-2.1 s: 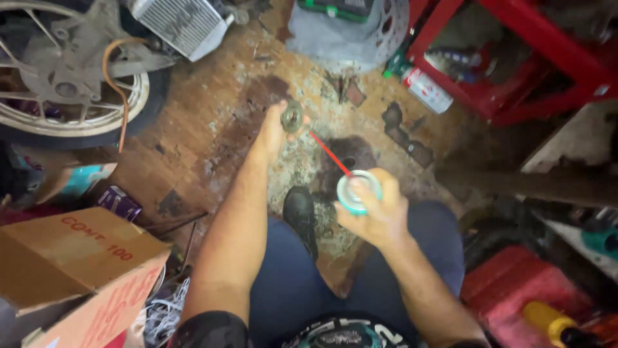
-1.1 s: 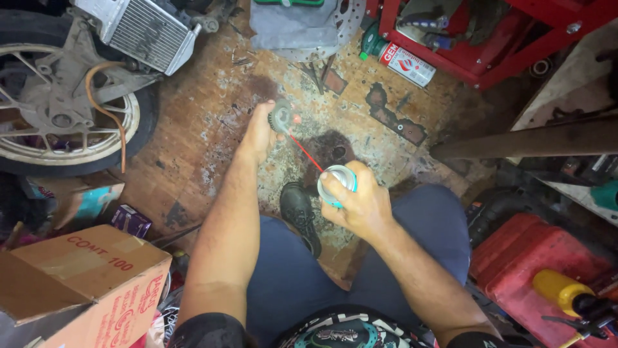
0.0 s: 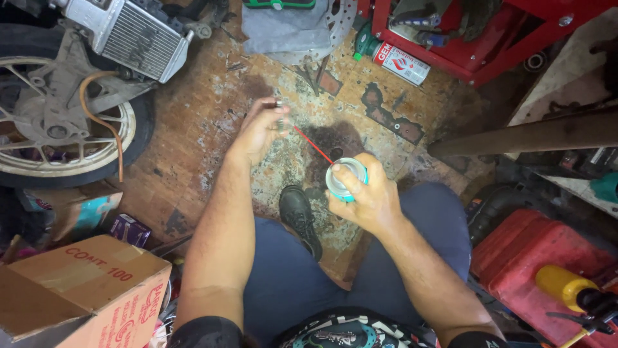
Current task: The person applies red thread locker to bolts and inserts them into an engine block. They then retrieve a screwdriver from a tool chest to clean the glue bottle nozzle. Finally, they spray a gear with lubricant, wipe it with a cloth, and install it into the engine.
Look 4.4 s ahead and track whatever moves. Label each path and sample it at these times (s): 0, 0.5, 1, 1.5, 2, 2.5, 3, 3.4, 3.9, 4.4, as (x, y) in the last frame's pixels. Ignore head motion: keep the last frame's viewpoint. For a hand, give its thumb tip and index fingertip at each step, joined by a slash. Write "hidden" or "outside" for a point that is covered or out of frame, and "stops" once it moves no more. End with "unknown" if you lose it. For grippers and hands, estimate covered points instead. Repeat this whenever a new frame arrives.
small metal gear: (284, 116) (285, 109) (289, 106) (281, 105) (286, 110) (288, 109) (283, 103) (279, 104) (283, 107) (277, 104)
teal spray can with red straw: (347, 181) (348, 173) (345, 170) (349, 168) (346, 169) (343, 171) (349, 164) (347, 165) (346, 165) (362, 147)
left hand: (283, 110)/(276, 103) (278, 106)/(280, 93) (286, 103)/(285, 87) (292, 117)/(280, 86) (277, 96)/(286, 87) (282, 99)/(291, 87) (290, 108)/(283, 84) (271, 94)/(278, 84) (274, 95)/(282, 86) (284, 105)/(278, 84)
right hand: (330, 190)/(334, 170) (331, 182)/(336, 160) (330, 180)/(332, 157) (331, 178)/(337, 156) (329, 178)/(335, 156) (328, 181)/(332, 159) (331, 173)/(337, 150) (329, 176)/(335, 154) (331, 175)/(335, 152) (343, 153)/(371, 119)

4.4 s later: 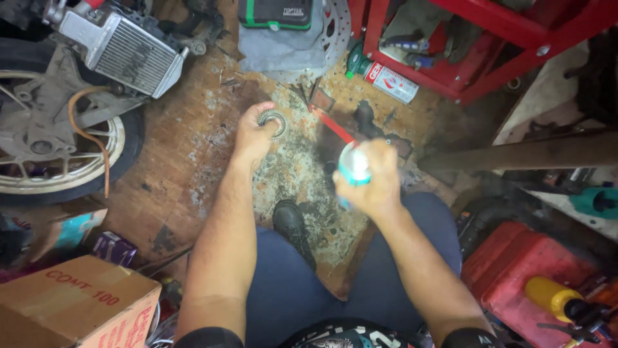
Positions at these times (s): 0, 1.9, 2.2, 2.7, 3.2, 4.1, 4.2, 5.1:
small metal gear: (271, 123) (287, 96) (328, 136) (332, 141) (336, 148) (352, 162) (354, 163) hidden
teal spray can with red straw: (355, 166) (343, 20) stops
grey-blue cloth: hidden outside (386, 161) (342, 170) (372, 177) (366, 169) (366, 177) (370, 186)
left hand: (279, 124)/(272, 104) (268, 74)/(294, 82) (318, 107)/(343, 114) (338, 128)/(358, 136) (322, 126)/(355, 127) (355, 140)/(374, 151) (354, 134)/(376, 152) (376, 150)/(378, 132)

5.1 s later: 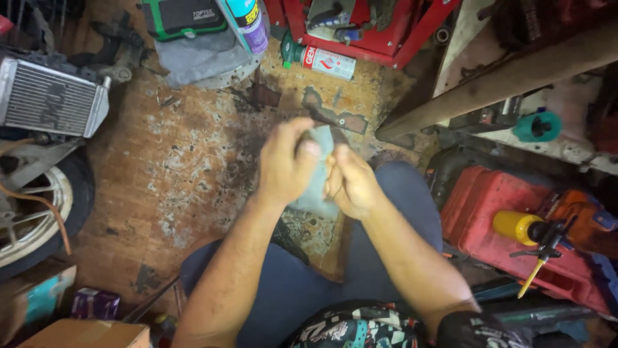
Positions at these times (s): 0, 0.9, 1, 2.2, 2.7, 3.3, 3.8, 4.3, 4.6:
small metal gear: hidden (356, 153) (354, 156) (365, 142) (352, 145) (328, 136) (338, 136) (334, 131) (340, 141)
grey-blue cloth: (317, 176) (344, 159) (339, 160) (334, 159) (344, 173) (339, 160) (344, 168) (345, 162) (348, 168)
left hand: (312, 140)/(309, 122) (337, 147)/(344, 134) (333, 141)/(340, 135) (319, 154)/(334, 144) (339, 143)/(340, 141) (315, 136)/(310, 131) (330, 140)/(323, 137) (319, 130)/(316, 124) (344, 149)/(339, 139)
right hand: (339, 149)/(330, 166) (381, 148)/(349, 168) (380, 150)/(349, 171) (393, 130)/(372, 136) (388, 134)/(358, 162) (351, 133)/(352, 135) (352, 135)/(367, 124) (372, 121)/(361, 116) (347, 138)/(347, 123)

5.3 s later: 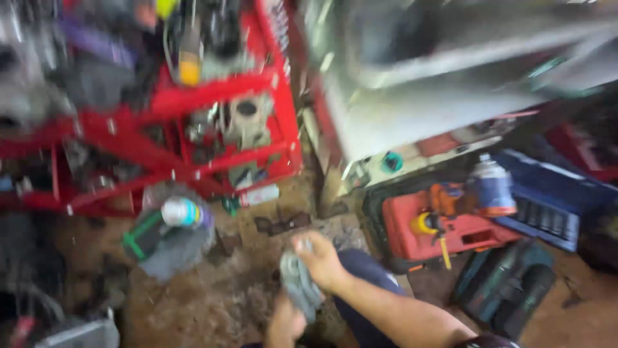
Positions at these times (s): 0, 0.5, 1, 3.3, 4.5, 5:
grey-blue cloth: (300, 283) outside (372, 303) hidden outside (590, 273)
left hand: (301, 266)/(303, 260) outside/(296, 303) (358, 253)/(362, 238) unknown
right hand: (296, 245)/(295, 243) outside/(316, 297) outside/(444, 233) outside outside outside

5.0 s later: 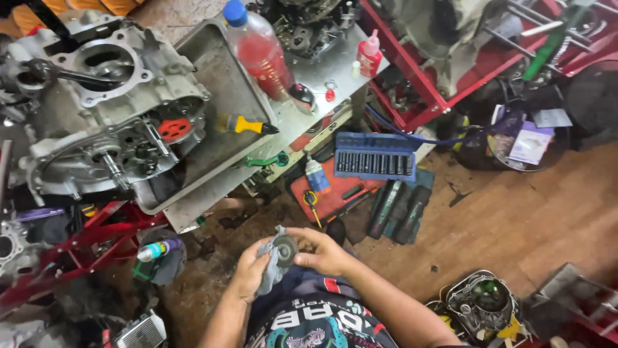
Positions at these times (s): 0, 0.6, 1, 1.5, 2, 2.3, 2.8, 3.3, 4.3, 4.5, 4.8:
small metal gear: (285, 250) (291, 237) (254, 216) (188, 233) (186, 215) (175, 207) (193, 187) (190, 184) (218, 218) (239, 224) (255, 251)
grey-blue cloth: (270, 265) (276, 246) (207, 248) (174, 272) (173, 261) (158, 254) (157, 236) (163, 225) (208, 222) (228, 226) (245, 228)
left hand: (273, 253)/(277, 241) (276, 234)/(276, 232) (202, 237)/(204, 220) (184, 245)/(198, 224) (177, 228)/(194, 220) (161, 223)/(182, 207) (159, 223)/(165, 186) (155, 220)/(165, 200) (210, 241)/(219, 219) (230, 257)/(247, 224) (257, 269)/(274, 257)
right hand: (294, 263)/(285, 232) (287, 260)/(294, 215) (249, 244)/(262, 192) (194, 249)/(183, 220) (178, 236)/(197, 202) (168, 225)/(189, 192) (176, 214)/(201, 163) (174, 204)/(199, 158) (202, 251)/(216, 191) (237, 255)/(238, 202) (254, 267)/(255, 234)

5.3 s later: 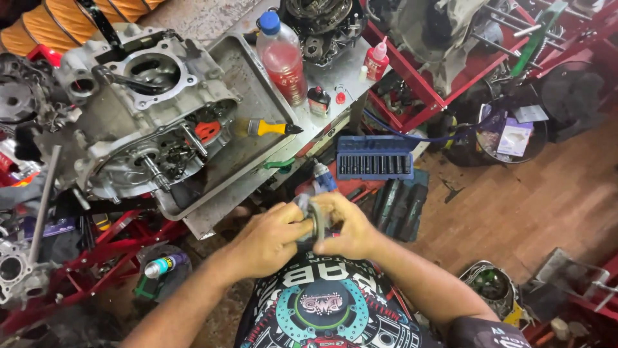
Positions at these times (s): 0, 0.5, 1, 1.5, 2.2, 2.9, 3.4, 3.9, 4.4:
small metal gear: (317, 222) (300, 211) (261, 211) (244, 213) (269, 216) (274, 219) (271, 216) (268, 216) (263, 217)
grey-blue cloth: (303, 213) (295, 217) (282, 223) (258, 215) (263, 225) (267, 227) (259, 224) (253, 228) (250, 231)
small black bottle with red and white label: (319, 102) (319, 102) (319, 102) (347, 112) (327, 202) (331, 208) (330, 210) (325, 210) (323, 211)
left hand: (294, 240)/(314, 229) (281, 221)/(277, 222) (266, 236)/(269, 186) (255, 241)/(244, 190) (270, 247)/(267, 189) (279, 249)/(272, 192) (277, 245)/(269, 192) (272, 238)/(265, 199) (268, 238)/(258, 204)
right hand: (309, 253)/(307, 202) (292, 234)/(304, 189) (327, 127)/(344, 100) (332, 121)/(347, 102) (337, 188)/(330, 188) (337, 216)/(329, 197) (336, 220)/(332, 197) (335, 208)/(329, 199) (329, 212)/(330, 200)

